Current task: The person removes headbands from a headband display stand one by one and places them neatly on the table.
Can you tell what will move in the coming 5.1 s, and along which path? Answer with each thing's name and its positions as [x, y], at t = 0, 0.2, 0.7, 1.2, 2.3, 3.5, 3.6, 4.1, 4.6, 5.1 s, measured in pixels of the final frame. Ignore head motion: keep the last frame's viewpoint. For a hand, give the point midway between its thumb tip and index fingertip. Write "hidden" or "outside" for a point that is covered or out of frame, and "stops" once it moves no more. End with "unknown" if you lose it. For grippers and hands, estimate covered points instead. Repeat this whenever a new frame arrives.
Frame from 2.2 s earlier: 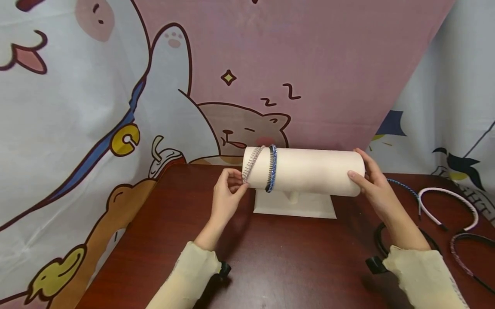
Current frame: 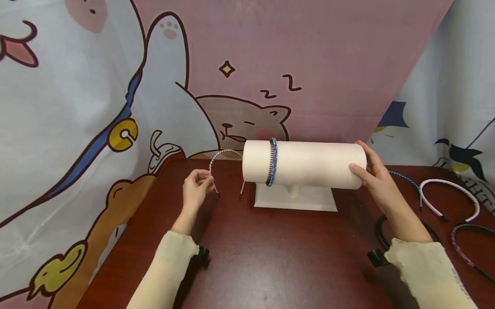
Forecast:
thin silver beaded headband: [226, 151] [226, 153] [227, 158] [225, 159] [224, 168] stops
left hand: [217, 176] [216, 177] [216, 177] [214, 178] [210, 180] [208, 182] [208, 182] [207, 181] [209, 179] [211, 178]

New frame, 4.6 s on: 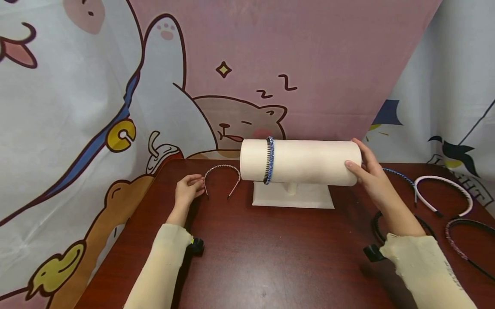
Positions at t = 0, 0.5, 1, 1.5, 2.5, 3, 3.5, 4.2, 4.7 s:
blue beaded toothed headband: [270, 159] [270, 159] [270, 159] [270, 159] [270, 159] [270, 159] [270, 159] [264, 157] [257, 155]
left hand: [207, 179] [209, 177] [212, 175] [220, 172] [241, 167] [250, 167] [255, 167] stops

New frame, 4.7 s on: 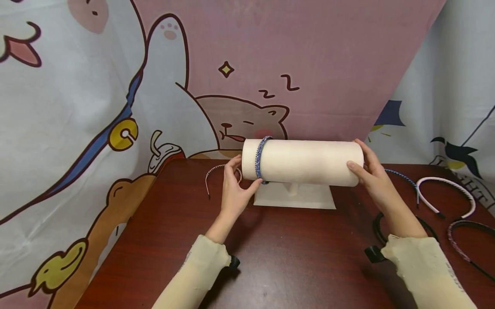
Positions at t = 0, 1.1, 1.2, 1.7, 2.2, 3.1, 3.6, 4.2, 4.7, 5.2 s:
blue beaded toothed headband: [259, 154] [250, 152] [250, 152] [249, 152] [245, 150] [236, 142] [229, 142] [223, 141] [218, 149] [209, 156]
left hand: [256, 169] [251, 169] [252, 170] [252, 171] [249, 173] [237, 170] [229, 170] [216, 171] [205, 172] [193, 173]

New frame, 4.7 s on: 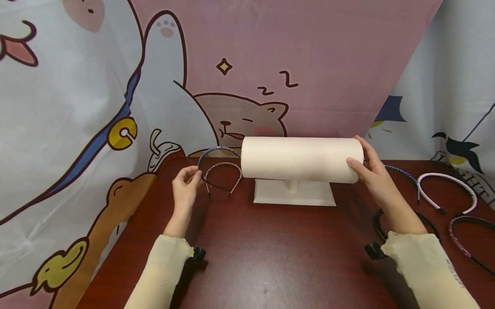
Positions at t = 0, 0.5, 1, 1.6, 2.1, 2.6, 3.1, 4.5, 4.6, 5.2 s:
blue beaded toothed headband: [217, 148] [209, 155] [195, 162] [187, 166] [184, 169] [185, 173] [184, 178] [186, 186] [186, 186] [188, 180]
left hand: [204, 170] [193, 172] [181, 174] [172, 176] [168, 179] [169, 183] [168, 186] [170, 199] [170, 199] [172, 195]

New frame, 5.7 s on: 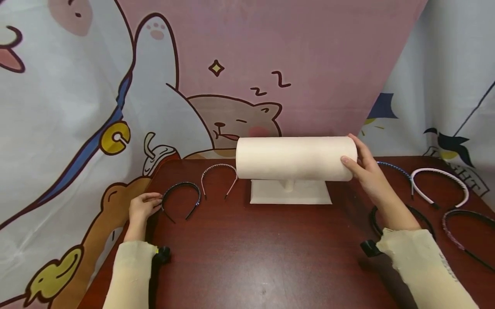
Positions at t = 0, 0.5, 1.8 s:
left hand: [166, 198] [163, 197] [168, 180]

